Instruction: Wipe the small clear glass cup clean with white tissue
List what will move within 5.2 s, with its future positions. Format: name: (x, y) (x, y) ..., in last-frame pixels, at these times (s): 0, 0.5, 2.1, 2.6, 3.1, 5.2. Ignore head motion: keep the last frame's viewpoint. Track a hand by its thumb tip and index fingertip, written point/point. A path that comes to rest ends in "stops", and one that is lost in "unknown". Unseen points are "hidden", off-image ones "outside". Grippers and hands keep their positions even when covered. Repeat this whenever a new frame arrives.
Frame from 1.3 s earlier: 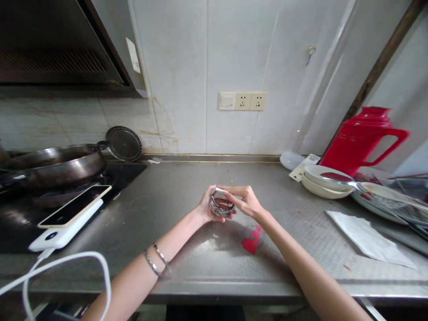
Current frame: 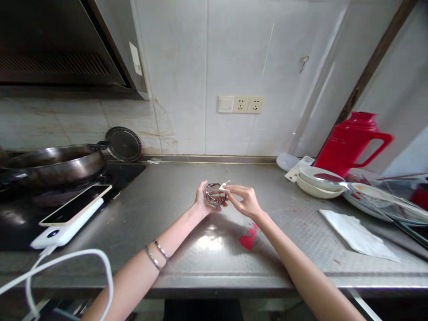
small clear glass cup: (215, 195) (210, 192) (217, 202) (219, 204) (222, 206) (224, 194)
small piece of white tissue: (223, 187) (220, 188) (213, 192) (219, 189) (217, 191) (203, 193)
left hand: (208, 182)/(223, 191) (202, 182)/(215, 184) (209, 184)/(225, 190) unknown
right hand: (228, 193)/(221, 191) (225, 198)/(216, 190) (220, 203)/(210, 195) (226, 200)/(216, 193) (227, 199)/(216, 194) (206, 205)/(196, 201)

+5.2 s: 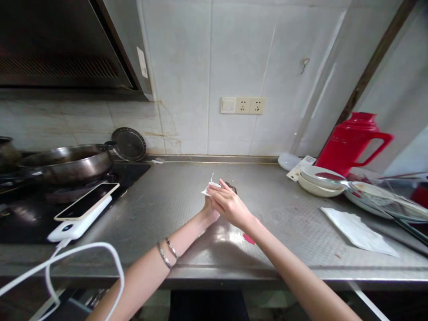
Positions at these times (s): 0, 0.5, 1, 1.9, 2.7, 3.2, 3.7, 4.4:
small clear glass cup: (227, 192) (225, 194) (223, 196) hidden (221, 196) (218, 192) (222, 196) (224, 196)
small piece of white tissue: (209, 189) (217, 188) (230, 191) (222, 187) (232, 188) (224, 195) (220, 186) (242, 183)
right hand: (212, 200)/(202, 197) (222, 196)/(212, 191) (236, 192)/(228, 189) (228, 189)/(221, 188) (239, 195)/(230, 191) (231, 207)/(220, 200) (225, 188)/(217, 187) (246, 179)/(241, 184)

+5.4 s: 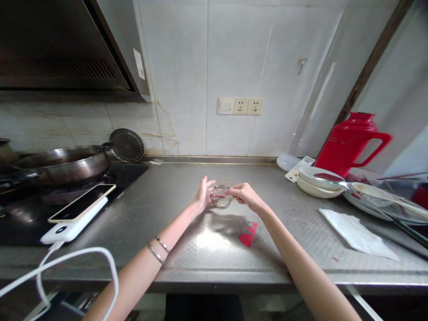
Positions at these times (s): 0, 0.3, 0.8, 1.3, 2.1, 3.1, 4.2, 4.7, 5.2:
small clear glass cup: (221, 196) (225, 191) (222, 191) (218, 186) (218, 190) (220, 194) (222, 195) stops
small piece of white tissue: hidden hidden hidden (240, 192) (235, 174) (221, 182) (235, 176) (226, 182) (235, 175)
left hand: (207, 176)/(215, 181) (227, 192)/(214, 172) (229, 203)/(215, 177) (227, 196)/(214, 175) (225, 203)/(216, 175) (226, 207)/(220, 180) (225, 209)/(223, 185) (230, 207)/(224, 184) (230, 211)/(224, 183)
right hand: (225, 191)/(236, 197) (228, 188)/(234, 196) (222, 190)/(227, 196) (239, 185)/(233, 180) (236, 171)/(232, 173) (224, 192)/(215, 187) (237, 178)/(232, 181) (231, 186)/(224, 184) (239, 177)/(234, 181)

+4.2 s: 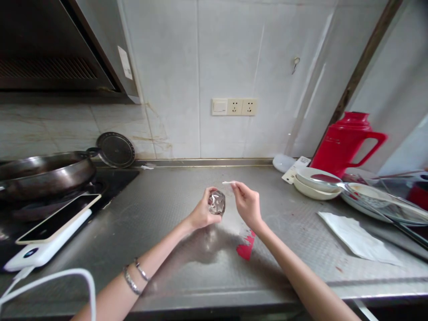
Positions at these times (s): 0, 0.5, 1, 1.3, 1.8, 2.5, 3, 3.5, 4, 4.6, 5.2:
small clear glass cup: (217, 203) (216, 203) (219, 205) (221, 207) (217, 204) (212, 195) (216, 200) (214, 195) (216, 199) stops
small piece of white tissue: (230, 183) (221, 190) (230, 182) (222, 190) (219, 193) (226, 187) (219, 194) (215, 200) (222, 188) (230, 183) (218, 194)
left hand: (221, 220)/(218, 192) (226, 218)/(219, 192) (226, 222)/(219, 191) (226, 225)/(219, 188) (226, 218)/(217, 186) (222, 206)/(210, 182) (226, 212)/(218, 189) (225, 209)/(214, 188) (225, 207)/(218, 192) (225, 203)/(219, 195) (223, 201)/(219, 195)
right hand: (233, 186)/(227, 188) (226, 195)/(218, 192) (235, 185)/(230, 189) (226, 191)/(222, 195) (225, 198)/(216, 193) (231, 193)/(223, 189) (224, 200)/(215, 195) (224, 206)/(213, 202) (226, 193)/(220, 190) (235, 187)/(229, 186) (225, 198)/(217, 196)

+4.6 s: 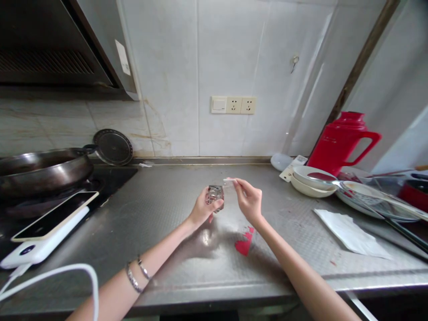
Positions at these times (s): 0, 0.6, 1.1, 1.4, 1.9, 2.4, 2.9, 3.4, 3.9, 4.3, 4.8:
small clear glass cup: (215, 197) (214, 199) (213, 197) (212, 197) (215, 194) (218, 201) (217, 201) (216, 202) (219, 202) (217, 202) (222, 202)
small piece of white tissue: (229, 180) (217, 191) (213, 182) (213, 182) (217, 181) (222, 186) (219, 187) (217, 191) (220, 188) (216, 190) (223, 186)
left hand: (224, 200)/(218, 192) (222, 198)/(218, 192) (217, 192)/(218, 191) (215, 190)/(220, 191) (224, 214)/(214, 180) (228, 216)/(218, 188) (227, 215)/(219, 189) (226, 213)/(218, 189) (228, 216)/(221, 188) (230, 214)/(220, 189) (229, 218)/(221, 189)
right hand: (234, 185)/(228, 183) (225, 195)/(216, 193) (219, 200)/(214, 181) (213, 212)/(213, 182) (214, 204)/(215, 183) (226, 186)/(221, 189) (224, 190)/(216, 188) (224, 197)/(214, 194) (225, 189)/(218, 189) (223, 199)/(212, 193) (229, 187)/(222, 188)

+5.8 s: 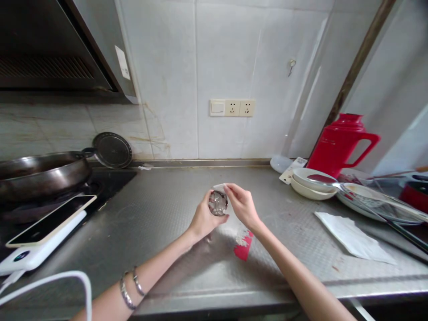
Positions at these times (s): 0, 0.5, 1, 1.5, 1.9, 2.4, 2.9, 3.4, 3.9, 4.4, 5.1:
small clear glass cup: (218, 203) (212, 202) (217, 205) (213, 198) (214, 201) (210, 197) (217, 202) (211, 197) (217, 202) (215, 204) (210, 193)
small piece of white tissue: (219, 187) (214, 198) (217, 192) (211, 202) (219, 188) (215, 195) (217, 190) (212, 198) (223, 186) (216, 194) (216, 195)
left hand: (228, 217)/(219, 193) (226, 213)/(214, 192) (228, 218)/(219, 193) (226, 212)/(214, 193) (228, 212)/(215, 193) (224, 206)/(212, 194) (231, 213)/(220, 194) (224, 209)/(217, 199) (230, 214)/(220, 198) (227, 215)/(223, 199) (223, 204)/(216, 197)
right hand: (226, 189)/(220, 191) (220, 208)/(207, 201) (223, 196)/(215, 194) (219, 209)/(207, 204) (225, 191)/(219, 188) (221, 204)/(211, 199) (224, 194)/(217, 191) (219, 209)/(207, 204) (228, 191)/(221, 189) (222, 205)/(210, 198) (223, 206)/(212, 199)

